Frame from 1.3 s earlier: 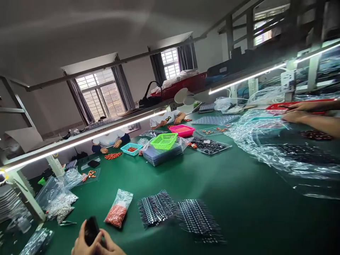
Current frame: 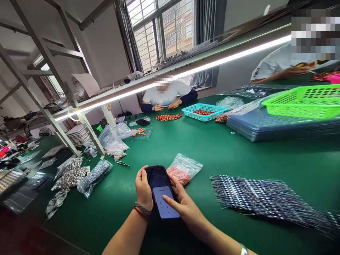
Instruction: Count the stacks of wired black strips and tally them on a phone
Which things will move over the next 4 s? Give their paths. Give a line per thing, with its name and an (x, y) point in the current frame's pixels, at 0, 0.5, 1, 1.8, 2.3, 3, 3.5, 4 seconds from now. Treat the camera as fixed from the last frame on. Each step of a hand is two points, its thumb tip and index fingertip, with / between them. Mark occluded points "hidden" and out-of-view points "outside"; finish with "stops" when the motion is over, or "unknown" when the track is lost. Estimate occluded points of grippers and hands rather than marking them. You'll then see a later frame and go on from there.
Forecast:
black smartphone: (162, 194) (161, 194) (170, 201) (163, 198) (163, 193) (156, 190) (153, 190) (153, 190)
long clear bag of dark parts: (95, 177) (95, 177) (86, 189) hidden hidden (52, 191) stops
left hand: (144, 169)/(148, 167) (142, 169)/(146, 166) (120, 175)/(111, 162) unknown
right hand: (164, 192)/(167, 174) (163, 200)/(167, 173) (168, 192)/(170, 177) (167, 192)/(167, 177) (168, 194)/(167, 172) (161, 209)/(161, 174) (167, 208)/(158, 176) (166, 209)/(158, 176)

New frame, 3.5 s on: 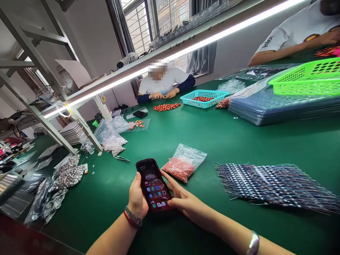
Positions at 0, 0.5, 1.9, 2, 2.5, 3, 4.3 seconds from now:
right hand: (171, 205)/(159, 170) (170, 206)/(159, 171) (171, 205)/(159, 172) (170, 205)/(159, 172) (170, 207)/(159, 172) (166, 206)/(159, 174) (166, 214)/(158, 174)

